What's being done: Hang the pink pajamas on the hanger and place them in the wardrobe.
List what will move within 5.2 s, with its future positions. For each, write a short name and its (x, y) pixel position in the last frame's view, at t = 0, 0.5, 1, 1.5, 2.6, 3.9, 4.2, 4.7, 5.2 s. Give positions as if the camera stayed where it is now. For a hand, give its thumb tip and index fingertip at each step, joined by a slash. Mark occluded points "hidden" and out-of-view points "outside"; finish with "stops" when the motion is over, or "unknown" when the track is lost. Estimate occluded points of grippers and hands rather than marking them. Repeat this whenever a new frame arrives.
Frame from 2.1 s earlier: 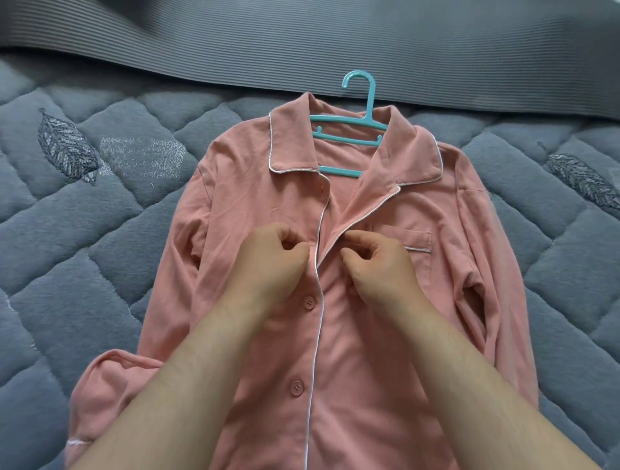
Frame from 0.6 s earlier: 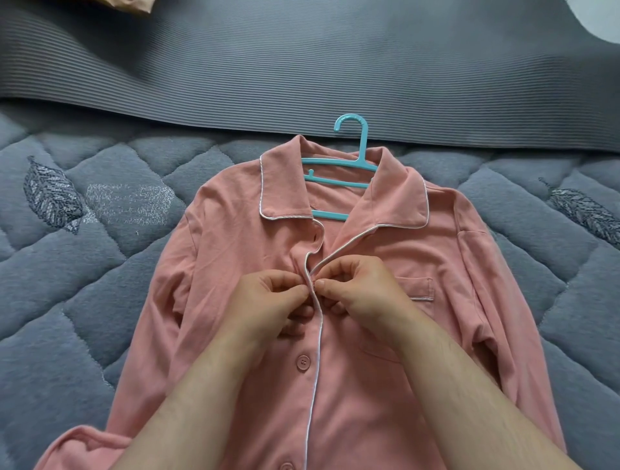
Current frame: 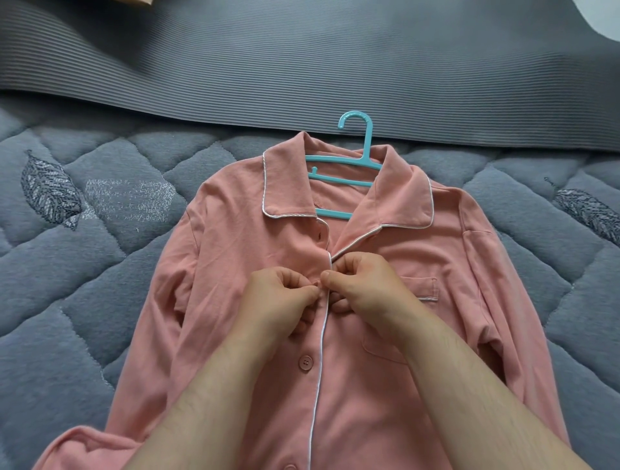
pink pajama shirt: (327, 334) (327, 333) (331, 305) (337, 293) (333, 290) (333, 294) (333, 294) (335, 283) (342, 285)
left hand: (315, 289)/(314, 298) (314, 287)/(314, 297) (296, 210)/(306, 194) (301, 191)/(292, 172) (314, 219)/(338, 207) (321, 215)/(323, 223) (319, 215)/(319, 220) (304, 160)/(307, 138) (369, 200)/(371, 203)
right hand: (321, 278)/(322, 285) (318, 271)/(325, 281) (362, 203)/(354, 191) (363, 212)/(367, 216) (328, 204)/(327, 217) (335, 212)/(334, 217) (337, 211)/(340, 225) (405, 196)/(412, 171) (404, 205)/(414, 184)

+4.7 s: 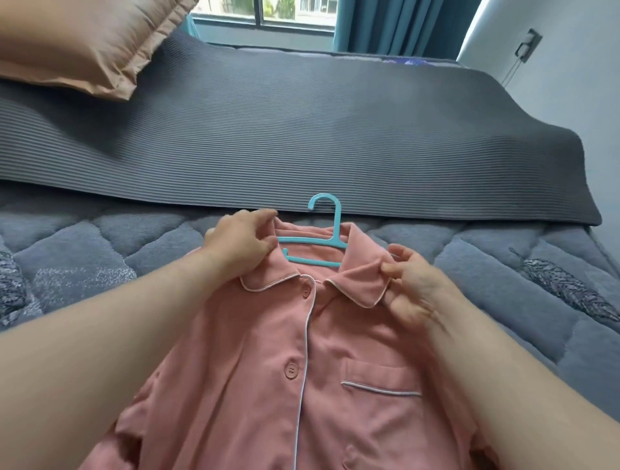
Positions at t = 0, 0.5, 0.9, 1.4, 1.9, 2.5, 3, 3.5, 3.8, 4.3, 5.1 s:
pink pajama shirt: (310, 373) (316, 378) (315, 377) (316, 373) (314, 370) (303, 433) hidden hidden hidden hidden hidden
turquoise plastic hanger: (335, 241) (335, 241) (335, 241) (335, 241) (337, 243) (337, 169) hidden hidden hidden hidden hidden
left hand: (274, 239)/(277, 216) (340, 281)/(343, 284) (372, 271)/(356, 276) (332, 252)/(319, 265) (273, 236)/(269, 239) (207, 181)/(228, 167) unknown
right hand: (377, 274)/(381, 248) (377, 284)/(384, 264) (374, 285)/(382, 265) (371, 280)/(373, 277) (323, 211)/(336, 222) (310, 82)/(325, 84) unknown

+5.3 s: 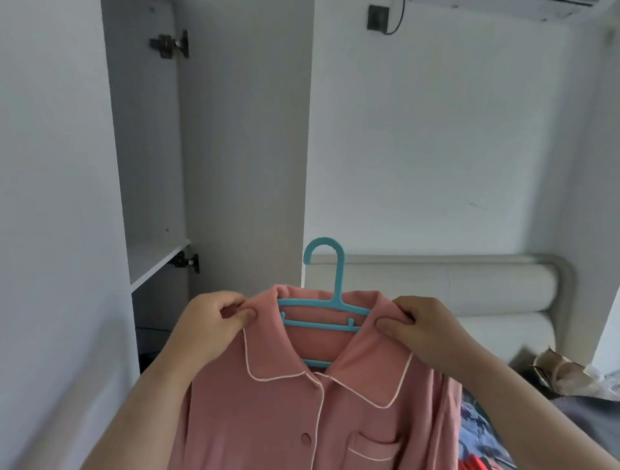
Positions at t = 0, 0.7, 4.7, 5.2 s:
pink pajama shirt: (320, 412) (251, 372) (108, 381) (107, 386)
turquoise plastic hanger: (336, 303) (261, 304) (66, 356) (61, 358)
left hand: (253, 312)/(257, 312) (198, 313)/(196, 317) unknown
right hand: (378, 322)/(397, 332) (267, 303)/(276, 310) (89, 363)/(83, 366) (104, 359)/(89, 364)

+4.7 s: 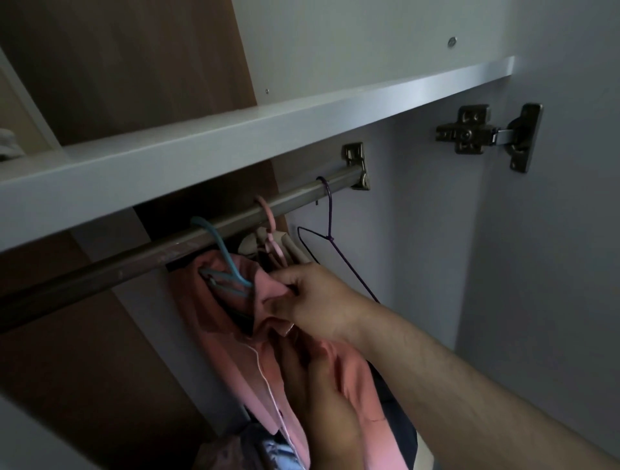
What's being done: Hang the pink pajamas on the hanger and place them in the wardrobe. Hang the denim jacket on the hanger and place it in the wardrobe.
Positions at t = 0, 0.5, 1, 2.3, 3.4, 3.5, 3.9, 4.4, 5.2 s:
pink pajama shirt: (266, 363) (250, 383) (239, 381) (239, 381) hidden hidden hidden hidden hidden
right hand: (268, 302)/(261, 302) (283, 307)/(265, 304) (362, 299)/(345, 288) unknown

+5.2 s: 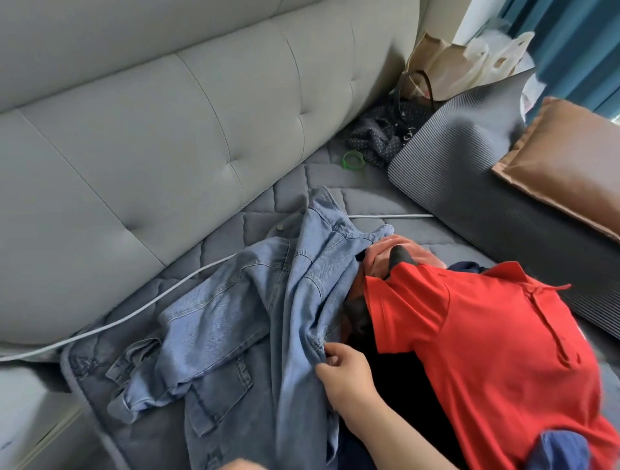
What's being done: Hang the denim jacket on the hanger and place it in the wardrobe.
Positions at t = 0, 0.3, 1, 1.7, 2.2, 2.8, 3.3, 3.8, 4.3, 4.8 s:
blue denim jacket: (271, 339) (269, 346) (292, 370) outside hidden hidden hidden hidden hidden hidden
right hand: (321, 371)/(308, 362) (311, 434)/(302, 431) (359, 369)/(346, 363) unknown

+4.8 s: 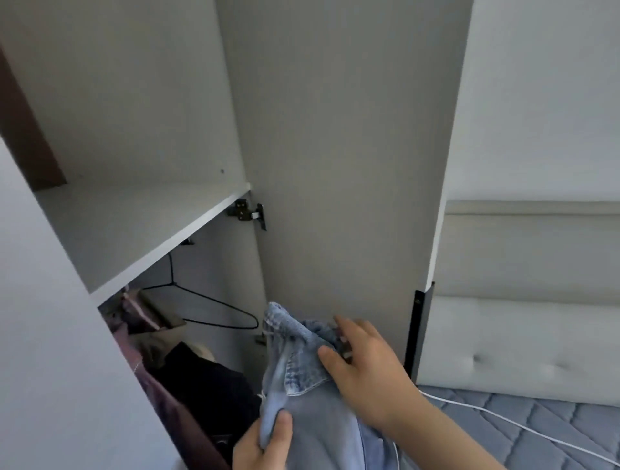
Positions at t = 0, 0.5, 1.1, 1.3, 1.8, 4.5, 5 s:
blue denim jacket: (315, 397) (257, 353) (246, 343) (244, 340) (234, 340) hidden hidden
left hand: (285, 416)/(298, 410) (236, 348)/(238, 351) (225, 328)/(228, 342) (226, 325)/(226, 337) (227, 333)/(223, 344) outside unknown
right hand: (320, 341)/(323, 326) (232, 285)/(231, 282) (205, 285)/(206, 278) (200, 298)/(203, 294) (211, 297)/(212, 303) unknown

